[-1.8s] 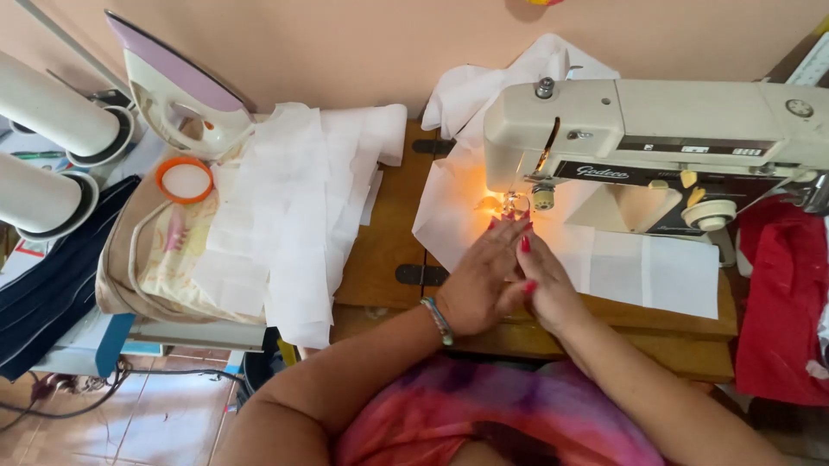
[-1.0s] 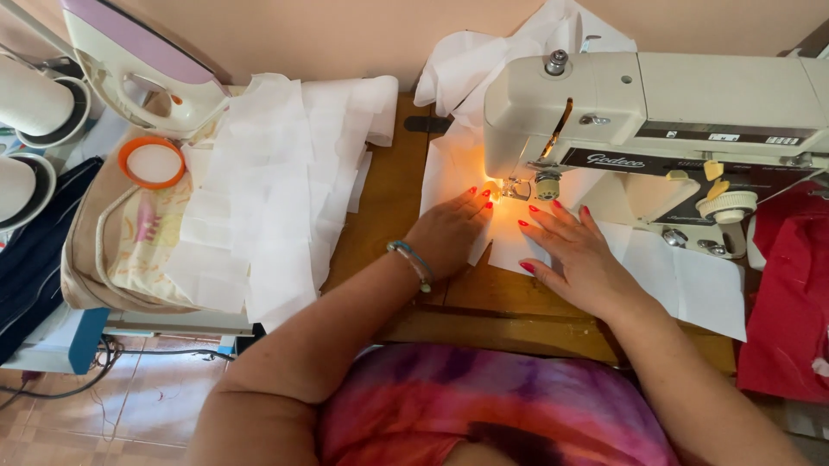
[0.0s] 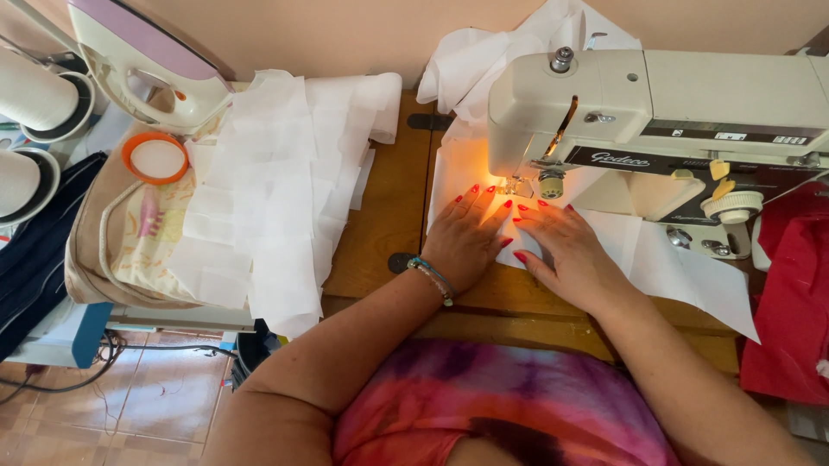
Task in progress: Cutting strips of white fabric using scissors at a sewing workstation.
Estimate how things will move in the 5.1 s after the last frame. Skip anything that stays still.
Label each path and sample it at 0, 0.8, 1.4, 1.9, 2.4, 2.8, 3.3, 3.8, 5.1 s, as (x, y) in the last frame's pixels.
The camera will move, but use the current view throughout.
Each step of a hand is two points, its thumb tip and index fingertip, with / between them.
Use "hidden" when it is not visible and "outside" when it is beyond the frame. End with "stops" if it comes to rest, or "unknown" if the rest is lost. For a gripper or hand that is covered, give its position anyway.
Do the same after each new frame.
white fabric strip chain: (461, 166) (459, 161) (460, 166) (459, 161) (460, 155) (459, 147) (457, 136) (454, 132) (466, 128)
white fabric strip: (637, 256) (632, 236) (629, 231) (630, 222) (627, 214) (626, 210) (628, 214) (628, 214) (654, 237)
white fabric strip: (282, 217) (282, 217) (282, 217) (282, 217) (282, 217) (282, 217) (282, 217) (282, 217) (385, 252)
left hand: (511, 237)/(511, 204) (515, 231)/(510, 194) (505, 233)/(505, 210) (503, 237)/(496, 201) (508, 237)/(500, 195) (508, 232)/(501, 187) (514, 221)/(497, 176) (487, 222)/(481, 185) (316, 169)/(361, 162)
right hand: (520, 254)/(520, 224) (521, 245)/(519, 212) (531, 248)/(513, 226) (530, 241)/(518, 220) (518, 240)/(528, 209) (521, 236)/(532, 202) (515, 232)/(536, 189) (527, 232)/(544, 200) (648, 276)/(701, 254)

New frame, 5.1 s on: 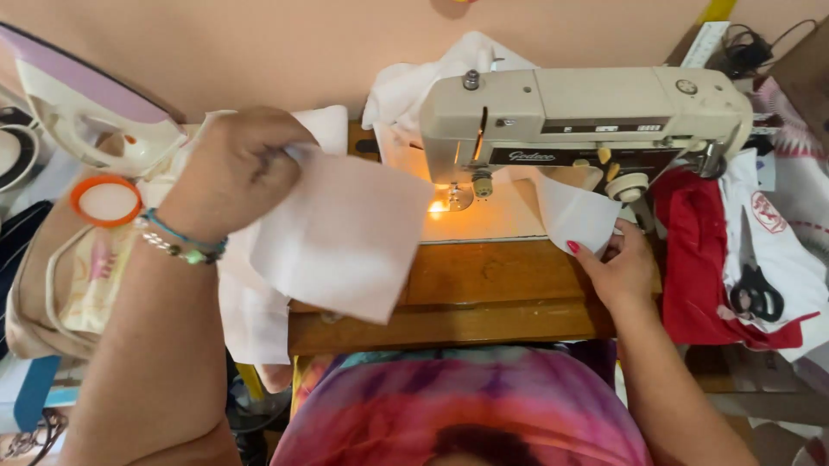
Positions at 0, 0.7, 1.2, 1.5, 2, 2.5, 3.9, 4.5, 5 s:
white fabric strip: (574, 214) (498, 203) (509, 192) (511, 193) (512, 189) (511, 194) (513, 193) (514, 189) (513, 185)
white fabric strip: (339, 233) (341, 252) (348, 256) (353, 252) (355, 246) (354, 243) (356, 232) (358, 228) (358, 223)
left hand: (271, 164)/(311, 157) (435, 245)/(445, 226) (445, 241)/(441, 212) (450, 240)/(446, 210) (465, 246)/(458, 212) (464, 240)/(457, 209) (447, 241)/(449, 214) (456, 252)/(453, 221) (460, 265)/(457, 229)
right hand: (574, 246)/(612, 222) (481, 261)/(490, 246) (476, 244)/(474, 215) (476, 233)/(474, 215) (474, 227)/(478, 213) (470, 236)/(461, 213) (465, 236)/(463, 216) stops

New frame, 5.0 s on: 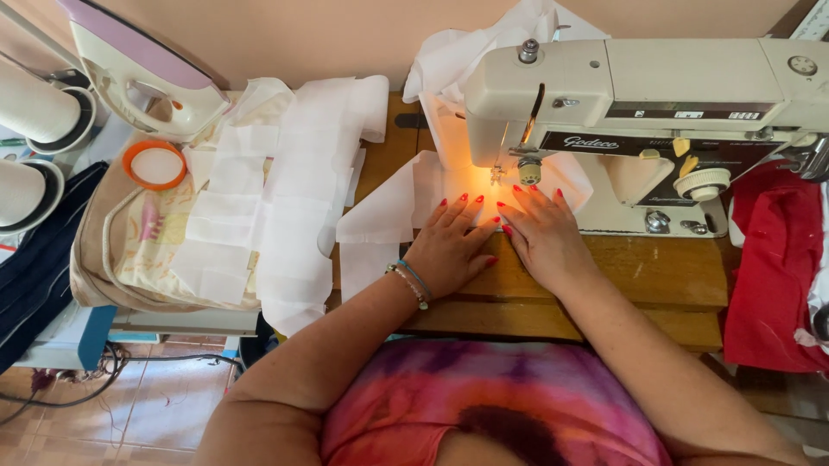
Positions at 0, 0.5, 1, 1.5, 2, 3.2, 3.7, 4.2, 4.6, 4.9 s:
white fabric strip: (392, 207) (392, 204) (392, 200) (382, 191) (417, 203) (422, 188) (427, 180) stops
long white fabric strip: (298, 223) (298, 223) (298, 223) (298, 223) (296, 238) hidden (640, 257) (646, 248) (649, 243) (646, 239)
left hand: (496, 261)/(497, 222) (492, 255)/(485, 202) (493, 240)/(486, 187) (460, 219)/(460, 193) (293, 258)/(257, 245) (425, 259)/(445, 249) (479, 231)/(476, 215) (473, 221)/(485, 203) (476, 228)/(494, 205) (484, 225)/(493, 206)

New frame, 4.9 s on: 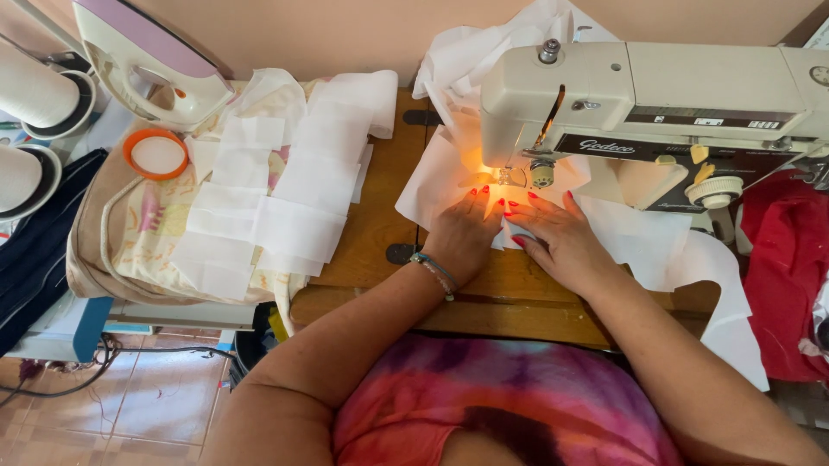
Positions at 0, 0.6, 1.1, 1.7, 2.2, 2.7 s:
white fabric strip: (434, 179) (435, 175) (435, 178) (431, 174) (428, 167) (426, 161)
long white fabric strip: (654, 243) (652, 242) (652, 252) (652, 263) (656, 255) (660, 252)
left hand: (491, 224)/(500, 205) (505, 223)/(503, 195) (490, 224)/(495, 203) (497, 234)/(492, 198) (501, 229)/(491, 187) (504, 226)/(491, 179)
right hand: (518, 241)/(512, 220) (515, 233)/(513, 207) (527, 229)/(513, 212) (522, 229)/(520, 210) (517, 225)/(523, 201) (518, 215)/(526, 193)

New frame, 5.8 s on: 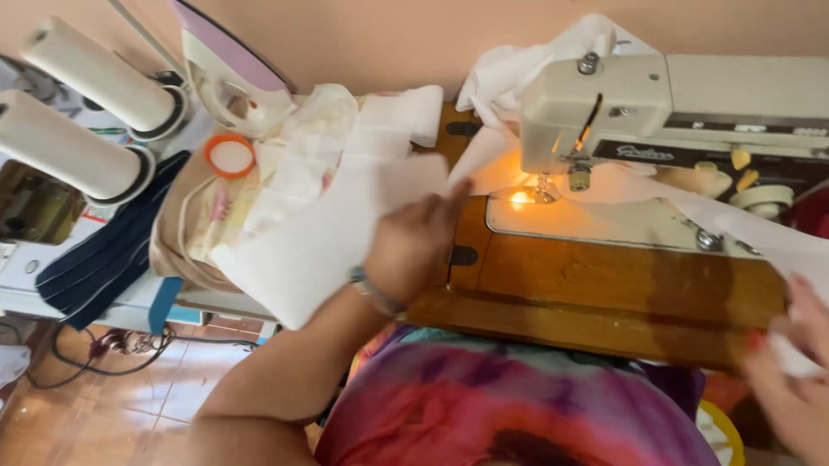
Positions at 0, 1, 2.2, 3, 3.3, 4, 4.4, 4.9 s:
creased white fabric strip: (330, 239) (482, 245) (473, 236) (271, 118) (391, 207) (422, 237) (443, 226) (443, 214)
left hand: (443, 217)/(446, 200) (542, 242)/(543, 202) (452, 219)/(462, 198) (140, 81)/(146, 97) (494, 220)/(498, 214) (497, 274)/(501, 243) (520, 246)/(531, 213) (521, 240)/(534, 212)

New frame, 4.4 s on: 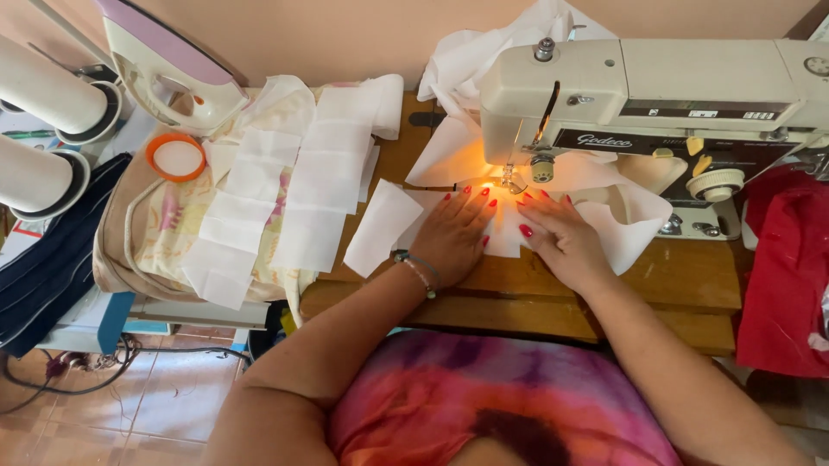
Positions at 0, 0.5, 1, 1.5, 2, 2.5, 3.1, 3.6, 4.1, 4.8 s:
long white fabric strip: (632, 227) (623, 216) (621, 212) (623, 213) (617, 204) (613, 194) (611, 191) (606, 199) (591, 212) (591, 212)
creased white fabric strip: (408, 223) (407, 210) (406, 208) (405, 205) (405, 194) (401, 183) (398, 163) (389, 166) (405, 180) (436, 211)
left hand: (486, 239)/(496, 205) (488, 233)/(500, 203) (488, 233)/(502, 205) (487, 227)/(501, 200) (486, 215)/(497, 190) (485, 203)/(492, 178) (482, 185)/(492, 162) (443, 159)/(456, 138) (358, 175)/(345, 117) (331, 164)/(290, 159)
right hand: (526, 227)/(521, 207) (517, 222)/(512, 201) (516, 217)/(513, 195) (523, 219)/(518, 200) (528, 211)/(519, 196) (530, 212)/(525, 194) (527, 211)/(543, 184) (535, 219)/(544, 189) (533, 231)/(539, 204) (483, 275)/(471, 242)

